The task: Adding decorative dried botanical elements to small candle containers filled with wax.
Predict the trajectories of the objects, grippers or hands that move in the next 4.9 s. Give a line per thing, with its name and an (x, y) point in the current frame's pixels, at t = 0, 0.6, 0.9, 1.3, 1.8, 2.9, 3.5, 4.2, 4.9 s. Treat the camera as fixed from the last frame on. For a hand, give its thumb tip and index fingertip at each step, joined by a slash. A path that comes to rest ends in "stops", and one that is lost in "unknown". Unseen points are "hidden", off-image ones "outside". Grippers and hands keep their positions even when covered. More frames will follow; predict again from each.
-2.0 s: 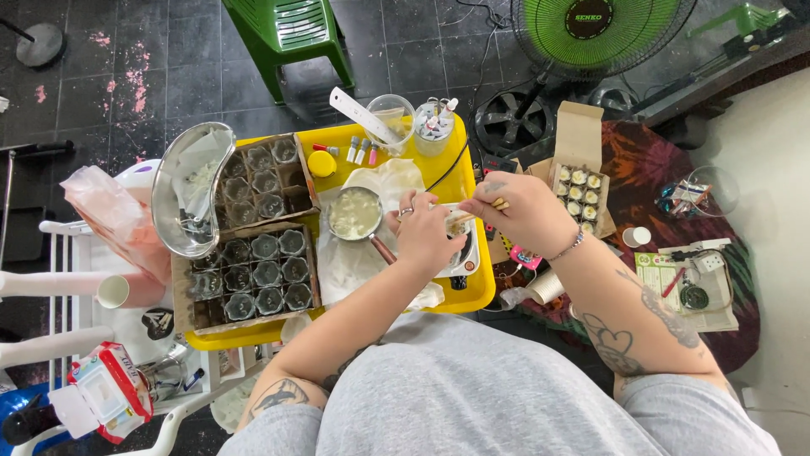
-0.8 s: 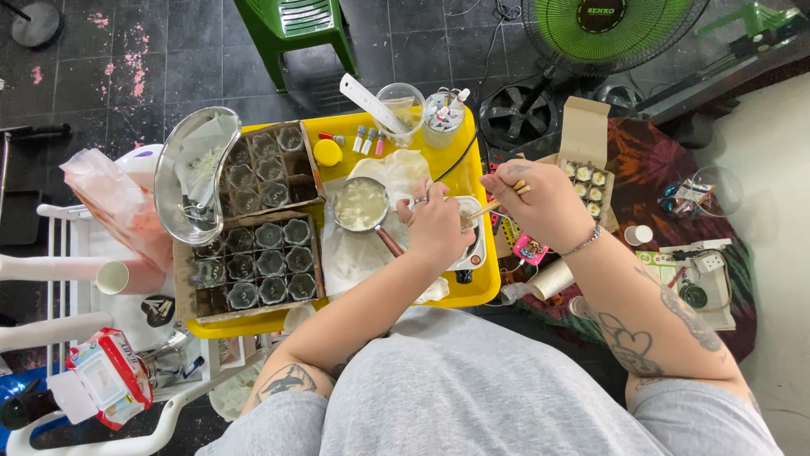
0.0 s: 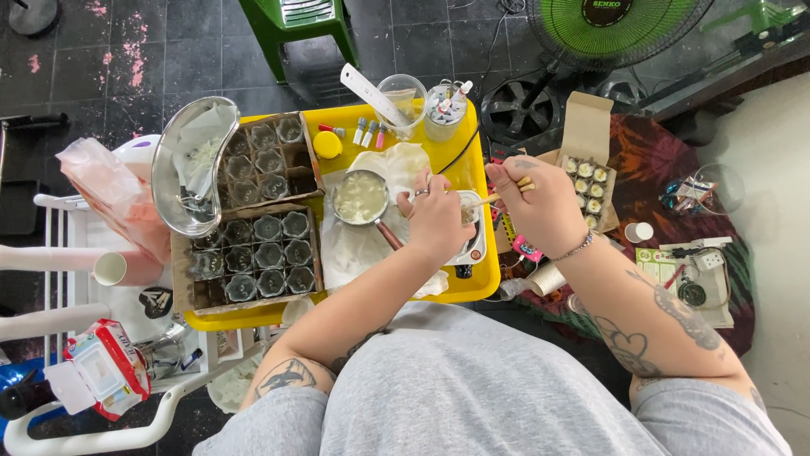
right hand: (490, 170)/(507, 189) (502, 160)/(511, 186) (499, 162)/(509, 188) (494, 167)/(508, 191) (495, 167)/(508, 191) (476, 168)/(493, 172) (473, 168)/(493, 172) (479, 174)/(491, 178) (481, 171)/(490, 173)

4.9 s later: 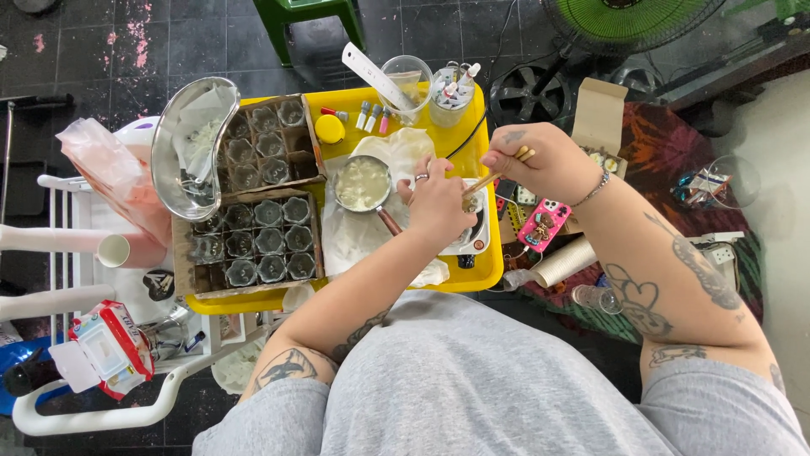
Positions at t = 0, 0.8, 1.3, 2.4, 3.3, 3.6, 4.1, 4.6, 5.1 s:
pair of wooden chopsticks: (495, 175) (479, 177) (484, 171) (500, 192) (515, 186) (509, 186) (520, 192) (502, 199) (479, 176)
left hand: (469, 223)/(461, 200) (469, 223)/(466, 196) (467, 223)/(465, 196) (466, 222)/(465, 193) (467, 222)/(464, 194) (468, 222)/(465, 192) (443, 207)/(437, 176) (445, 232)/(443, 192) (449, 224)/(447, 195)
right hand: (486, 161)/(495, 163) (462, 174)/(473, 169) (460, 157)/(479, 155) (498, 182)/(509, 183) (512, 170)/(519, 177) (499, 174)/(517, 180) (520, 178)/(523, 184) (502, 181)/(509, 190) (465, 160)/(479, 164)

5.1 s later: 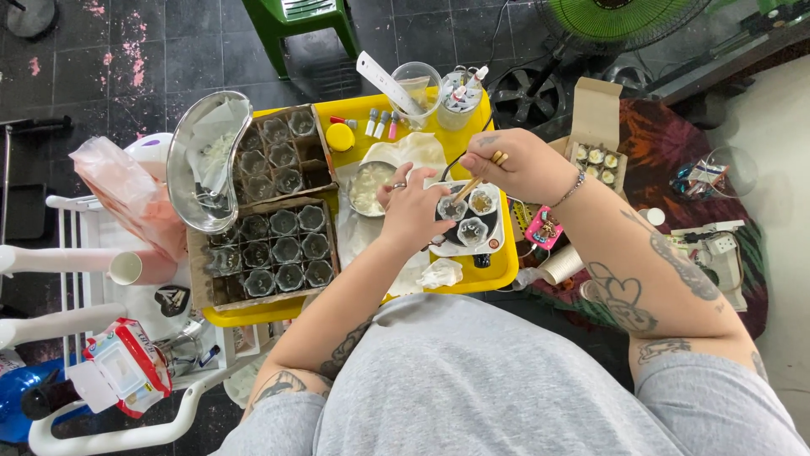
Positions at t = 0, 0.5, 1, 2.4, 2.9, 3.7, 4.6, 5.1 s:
pair of wooden chopsticks: (477, 180) (473, 187) (474, 189) (466, 182) (472, 177) (506, 220) (506, 224) (512, 226)
left hand: (449, 228)/(447, 200) (449, 227)/(446, 201) (448, 225)/(445, 199) (450, 224)/(447, 199) (450, 224)/(446, 198) (472, 250)/(464, 212) (475, 249)/(468, 224) (474, 247)/(468, 225)
right hand: (462, 165)/(476, 169) (460, 182)/(469, 179) (462, 181)/(473, 185) (454, 166)/(470, 169) (458, 156)/(473, 163) (501, 208)/(506, 211) (502, 226)/(513, 222) (509, 218)/(517, 223)

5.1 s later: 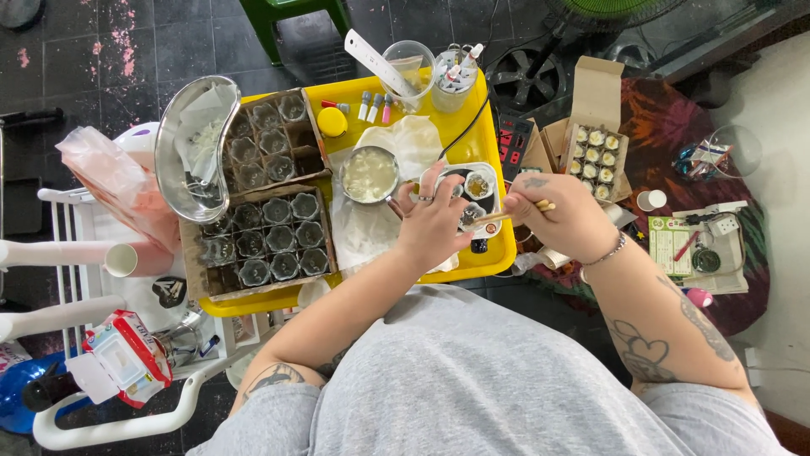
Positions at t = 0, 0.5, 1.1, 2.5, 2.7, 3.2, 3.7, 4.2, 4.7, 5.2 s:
pair of wooden chopsticks: (505, 214) (506, 210) (502, 217) (506, 195) (503, 199) (543, 191) (500, 180) (505, 175) (532, 189) (465, 234)
small faceted glass candle jar: (478, 185) (478, 185) (478, 185) (478, 185) (478, 185) (478, 185) (469, 190) (467, 190) (447, 194) (374, 235)
left hand: (469, 236)/(462, 214) (466, 237)/(457, 215) (467, 237)/(456, 214) (461, 234)/(462, 212) (459, 235)/(460, 213) (459, 237)/(460, 205) (481, 206)/(451, 186) (476, 207)/(453, 189) (457, 211)/(438, 183) (400, 243)/(376, 217)
right hand: (502, 205)/(511, 211) (500, 185)/(511, 202) (498, 187)/(510, 204) (505, 175)/(516, 187) (495, 184)/(507, 193) (546, 159)/(543, 185) (492, 160)/(504, 169) (498, 151)/(508, 165) (551, 162)/(549, 189) (499, 230)/(494, 237)

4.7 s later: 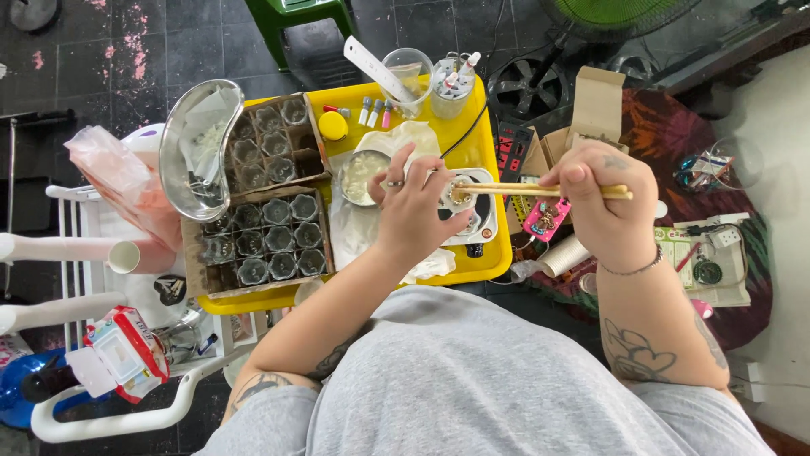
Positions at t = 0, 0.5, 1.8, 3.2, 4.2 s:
pair of wooden chopsticks: (542, 190) (475, 233) (443, 274) (463, 273) (453, 264)
small faceted glass candle jar: (457, 194) (380, 234) (354, 244) stops
left hand: (465, 212)/(447, 184) (409, 243)/(386, 216) (375, 249)/(362, 232) stops
right hand: (561, 163)/(558, 190) (509, 228)/(503, 237) (470, 329)/(477, 306) (499, 293)/(499, 294) (497, 262)/(498, 269)

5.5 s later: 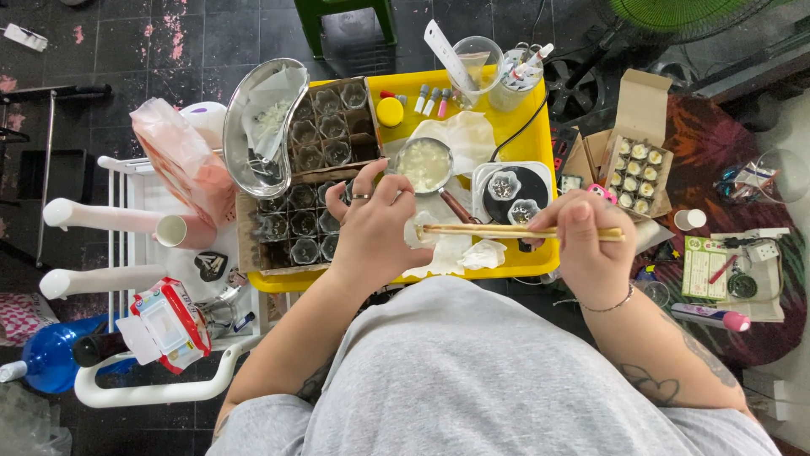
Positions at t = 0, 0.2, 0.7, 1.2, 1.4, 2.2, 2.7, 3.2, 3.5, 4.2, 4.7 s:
pair of wooden chopsticks: (520, 232) (528, 234) (510, 246) (521, 250) (546, 248) (549, 258) (539, 262) (530, 267) (530, 265) (555, 258) (539, 251)
left hand: (427, 254)/(409, 218) (425, 264)/(406, 231) (425, 267)/(408, 235) (433, 260)/(423, 224) (438, 256)/(429, 222) (440, 256)/(433, 221) (440, 253)/(434, 218) (446, 251)/(436, 214) (446, 251)/(435, 213) (441, 257)/(435, 218) (441, 258)/(435, 217)
right hand: (583, 207)/(561, 238) (580, 208)/(562, 237) (551, 236)/(549, 254) (563, 238)/(558, 258) (592, 241)/(576, 262) (580, 258)/(574, 273) (577, 264)/(572, 275) (576, 280)/(568, 283) (571, 275)/(569, 282) (630, 255)/(599, 274) (583, 257)/(571, 271)

